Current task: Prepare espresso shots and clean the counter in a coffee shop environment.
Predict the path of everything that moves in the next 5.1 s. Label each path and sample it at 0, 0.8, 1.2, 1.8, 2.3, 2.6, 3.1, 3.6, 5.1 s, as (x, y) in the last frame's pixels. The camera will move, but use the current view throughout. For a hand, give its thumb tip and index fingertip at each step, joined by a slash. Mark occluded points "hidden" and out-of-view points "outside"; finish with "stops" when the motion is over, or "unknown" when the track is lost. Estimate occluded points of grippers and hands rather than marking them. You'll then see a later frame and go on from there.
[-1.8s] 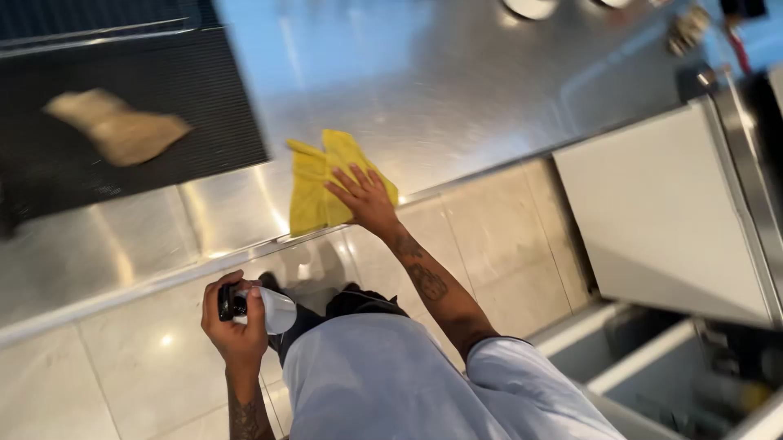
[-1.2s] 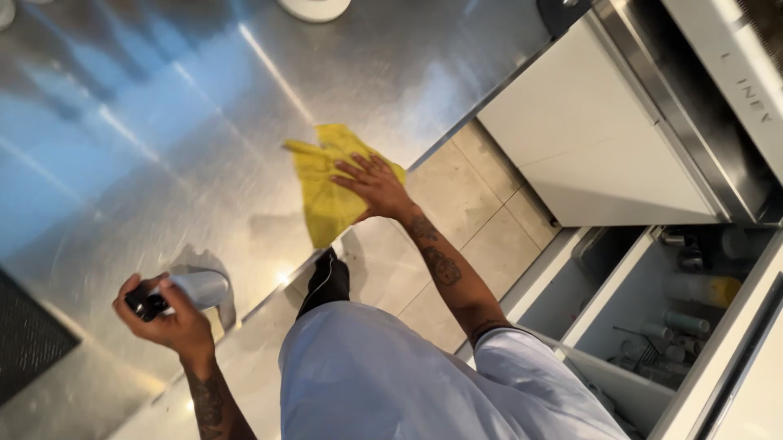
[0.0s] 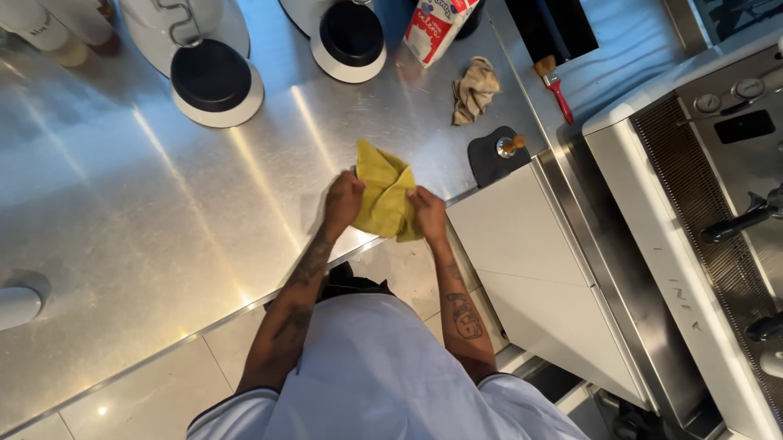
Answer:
yellow cleaning cloth: (385, 193) (316, 171) (306, 202) (258, 201) (236, 222) (197, 242) (68, 135) (84, 93) hidden
left hand: (363, 182)/(355, 185) (210, 211)/(191, 176) (188, 248)/(177, 245) (212, 206)/(223, 209) (214, 215)/(202, 212) (258, 214)/(226, 189) (163, 130)/(128, 113) (137, 127)/(108, 116) (591, 214)/(576, 221)
right hand: (411, 190)/(409, 197) (420, 137)/(417, 127) (433, 156)/(430, 152) (291, 221)/(279, 181) (289, 184)/(300, 182) (289, 192)/(302, 188) (404, 250)/(408, 250) (429, 315)/(432, 313) (569, 330)/(565, 329)

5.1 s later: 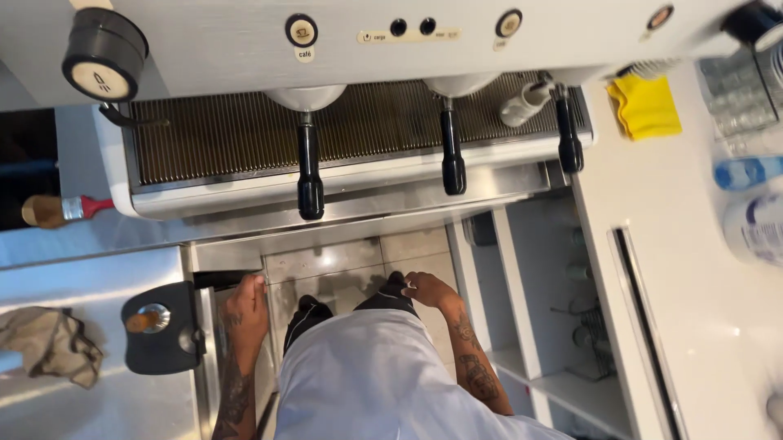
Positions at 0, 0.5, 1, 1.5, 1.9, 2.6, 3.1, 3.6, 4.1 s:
black-handled portafilter: (308, 153) (291, 133) (273, 150) (138, 300) outside outside outside outside outside
left hand: (258, 277)/(263, 293) (306, 306)/(306, 302) (235, 415)/(239, 404) outside outside outside outside outside outside
right hand: (404, 292)/(406, 283) (257, 143)/(272, 160) (234, 164)/(252, 172) (134, 363)/(159, 347) outside outside outside outside outside

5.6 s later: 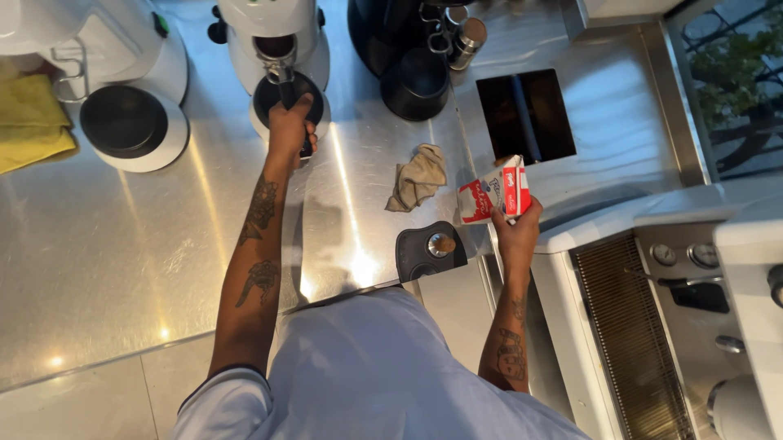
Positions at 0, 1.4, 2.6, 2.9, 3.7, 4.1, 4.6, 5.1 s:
black-handled portafilter: (285, 83) (279, 83) (281, 85) (278, 86) (282, 228) (292, 237) (291, 240) (324, 235)
wooden-handled coffee tamper: (442, 244) (438, 242) (438, 245) (439, 246) (293, 175) (295, 193) (299, 199) (340, 203)
left hand: (309, 96)/(307, 105) (302, 106)/(302, 106) (302, 110)/(302, 110) (298, 110)/(300, 113) (296, 256)/(293, 270) (301, 269)/(299, 283) (302, 272)/(299, 287) (329, 271)/(324, 287)
right hand: (491, 208)/(525, 196) (427, 238)/(428, 236) (431, 248)/(444, 234) (439, 249)/(447, 244) (280, 180)/(296, 168) (280, 197)/(300, 186) (288, 205)/(303, 196) (328, 206)/(347, 195)

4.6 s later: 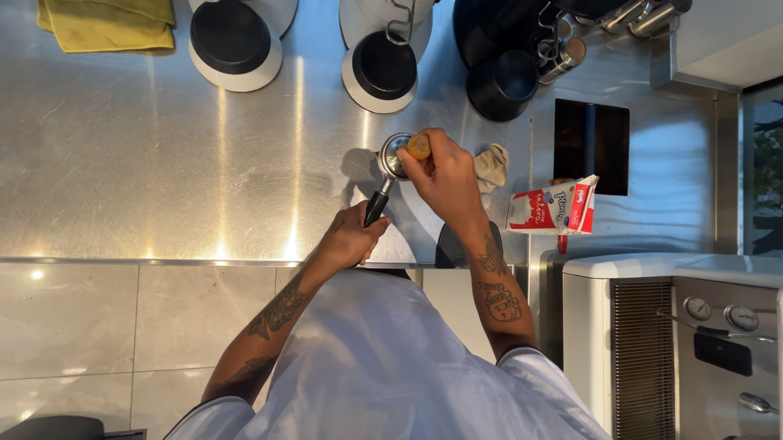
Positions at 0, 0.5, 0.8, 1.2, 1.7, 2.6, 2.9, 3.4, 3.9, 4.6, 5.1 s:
black-handled portafilter: (384, 188) (414, 193) (444, 201) (471, 216) (512, 273) outside outside outside outside outside outside
red and white milk carton: (553, 208) (553, 208) (553, 208) (553, 208) (553, 208) (553, 208) (553, 208) (553, 208) (553, 208) (553, 208) (565, 196)
wooden-handled coffee tamper: (409, 150) (447, 165) (529, 206) (486, 239) stops
left hand: (386, 221)/(378, 235) (406, 228)/(397, 242) (431, 233)/(420, 244) (448, 247)/(440, 253) (487, 291)/(461, 299) (571, 391)/(547, 398) (594, 375)/(561, 374) (607, 430)/(621, 407) outside (602, 429)/(618, 387) (562, 236)/(582, 174)
right hand: (401, 153)/(419, 148) (441, 164)/(461, 158) (526, 204)/(542, 208) (484, 239)/(497, 238) (494, 270)/(496, 267) (666, 425)/(649, 434) (704, 414)/(678, 413) (709, 422)/(688, 423) (672, 422)/outside outside/(640, 426) (530, 369)/(520, 367)

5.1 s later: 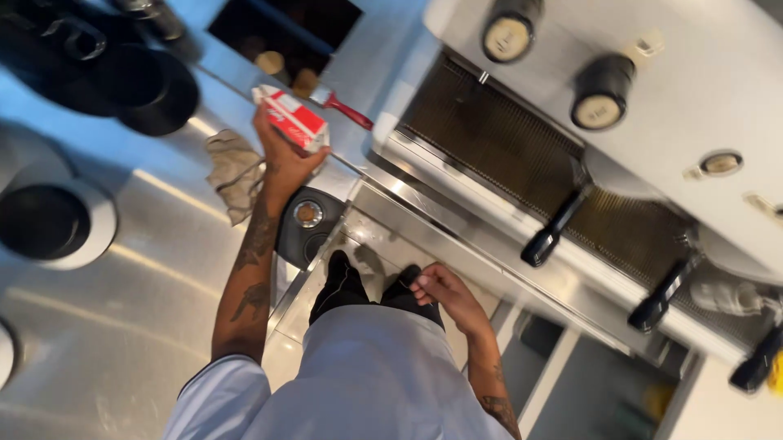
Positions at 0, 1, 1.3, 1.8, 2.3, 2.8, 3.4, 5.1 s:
red and white milk carton: (292, 122) (571, 419) (605, 414) (607, 373) (599, 367) stops
left hand: (332, 152)/(263, 103) outside/(572, 396) outside/(571, 399) (495, 402)/(493, 371) (414, 433)/(407, 411) outside outside unknown
right hand: (422, 279)/(420, 281) (549, 439)/(574, 419) (596, 425)/(607, 428) (596, 379)/(608, 381) (460, 387)/(474, 380) (353, 396)/(358, 384) outside outside

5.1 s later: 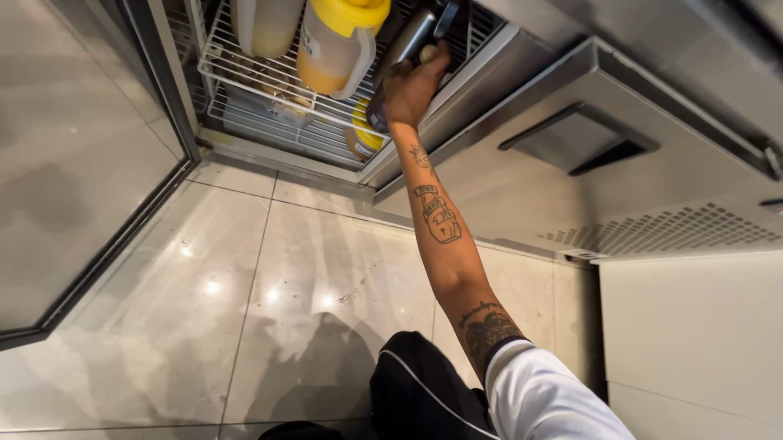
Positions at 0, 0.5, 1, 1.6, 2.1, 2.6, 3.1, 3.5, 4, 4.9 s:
stainless steel fridge door: hidden hidden (71, 208) outside hidden hidden hidden hidden hidden hidden
brown glass bottle: (391, 100) (387, 141) (502, 282) hidden hidden outside outside outside outside outside
beige bottle stopper: (429, 54) (414, 104) (572, 263) hidden hidden hidden hidden hidden hidden hidden
right hand: (407, 64)/(443, 45) (395, 109)/(419, 90) (523, 260)/(562, 245) unknown

